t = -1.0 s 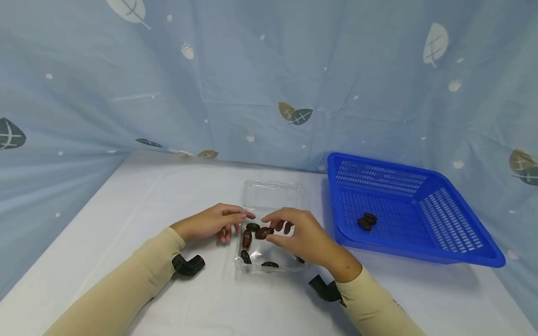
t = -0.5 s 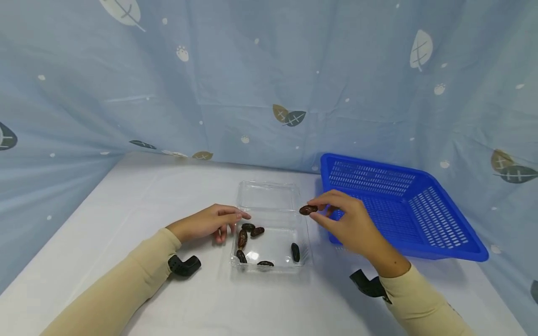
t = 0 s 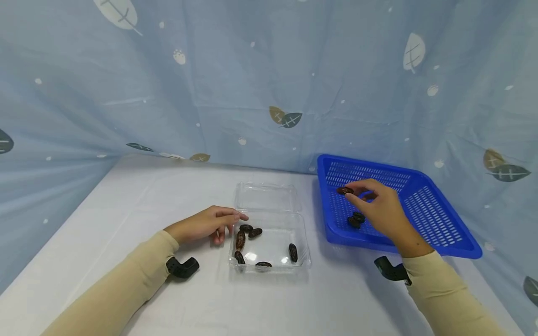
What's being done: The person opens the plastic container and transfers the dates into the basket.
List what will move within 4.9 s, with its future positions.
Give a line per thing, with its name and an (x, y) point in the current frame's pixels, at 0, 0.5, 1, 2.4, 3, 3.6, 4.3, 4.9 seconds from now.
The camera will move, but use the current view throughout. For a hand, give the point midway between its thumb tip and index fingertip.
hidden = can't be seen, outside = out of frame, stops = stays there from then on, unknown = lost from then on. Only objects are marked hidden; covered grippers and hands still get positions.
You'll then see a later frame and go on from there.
reddish-brown date: (345, 190) (350, 196) (345, 208) hidden (346, 212) stops
right hand: (346, 193) (352, 200) (347, 211) (329, 196) (278, 220) (239, 246) (236, 258) (238, 259)

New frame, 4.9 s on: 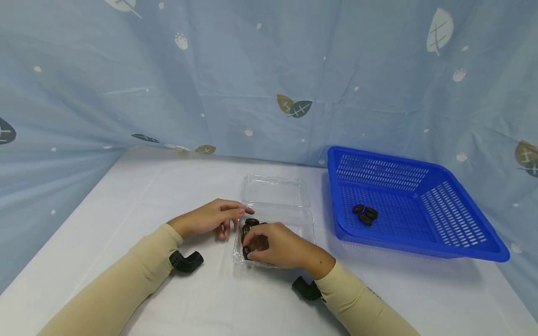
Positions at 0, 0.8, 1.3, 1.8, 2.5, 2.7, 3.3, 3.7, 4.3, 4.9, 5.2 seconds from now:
dark brown date: (246, 252) (248, 253) (253, 239) (308, 200) (369, 190) (371, 193) (369, 202) (366, 204) stops
right hand: (242, 256) (243, 254) (251, 240) (310, 201) (373, 191) (377, 195) (376, 205) (374, 206) (357, 187) (292, 207) (270, 209)

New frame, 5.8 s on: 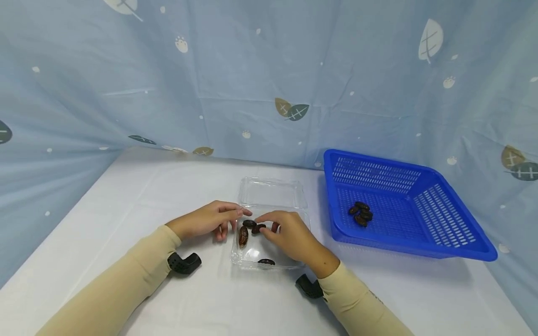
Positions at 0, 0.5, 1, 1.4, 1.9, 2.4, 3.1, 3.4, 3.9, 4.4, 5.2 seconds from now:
dark brown date: (258, 229) (259, 229) (260, 233) (261, 233) (263, 221) (307, 195) (370, 195) (377, 198) (375, 207) (373, 211) (375, 214)
right hand: (255, 228) (255, 234) (257, 238) (257, 237) (260, 225) (306, 199) (372, 198) (379, 201) (379, 210) (377, 212) (313, 200)

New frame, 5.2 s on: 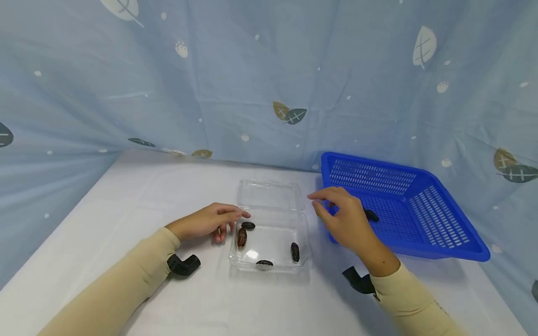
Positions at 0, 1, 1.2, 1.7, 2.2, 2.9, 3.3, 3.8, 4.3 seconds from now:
right hand: (311, 201) (246, 224) (245, 227) (246, 230) (250, 230) (255, 230) stops

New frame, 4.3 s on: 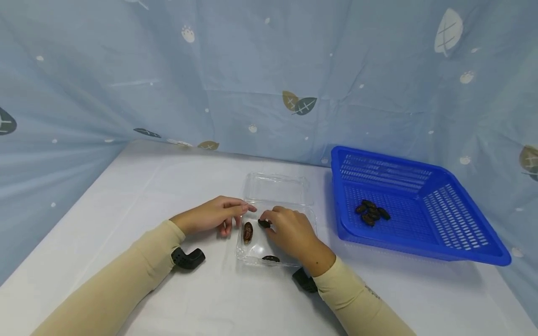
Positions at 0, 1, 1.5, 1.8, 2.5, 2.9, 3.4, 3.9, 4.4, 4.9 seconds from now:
blackish date: (264, 223) (272, 214) (365, 186) (392, 194) (390, 210) (390, 211) stops
right hand: (261, 228) (270, 218) (365, 189) (394, 197) (394, 214) (393, 213) (373, 189) (281, 216) (254, 226) (248, 238)

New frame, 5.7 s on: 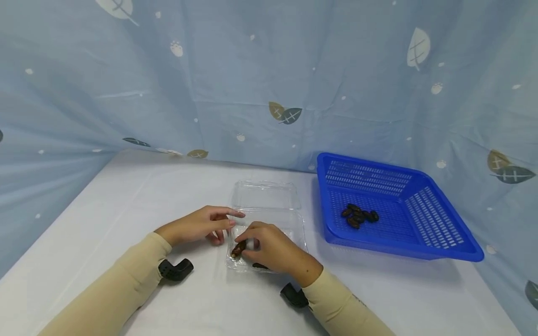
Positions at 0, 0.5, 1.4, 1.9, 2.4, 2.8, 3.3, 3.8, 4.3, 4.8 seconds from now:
large reddish-brown date: (239, 248) (244, 240) (340, 196) (364, 197) (370, 205) (366, 210) stops
right hand: (236, 251) (240, 244) (340, 200) (366, 202) (371, 211) (369, 215) (368, 216) (368, 216) (365, 195) (295, 225)

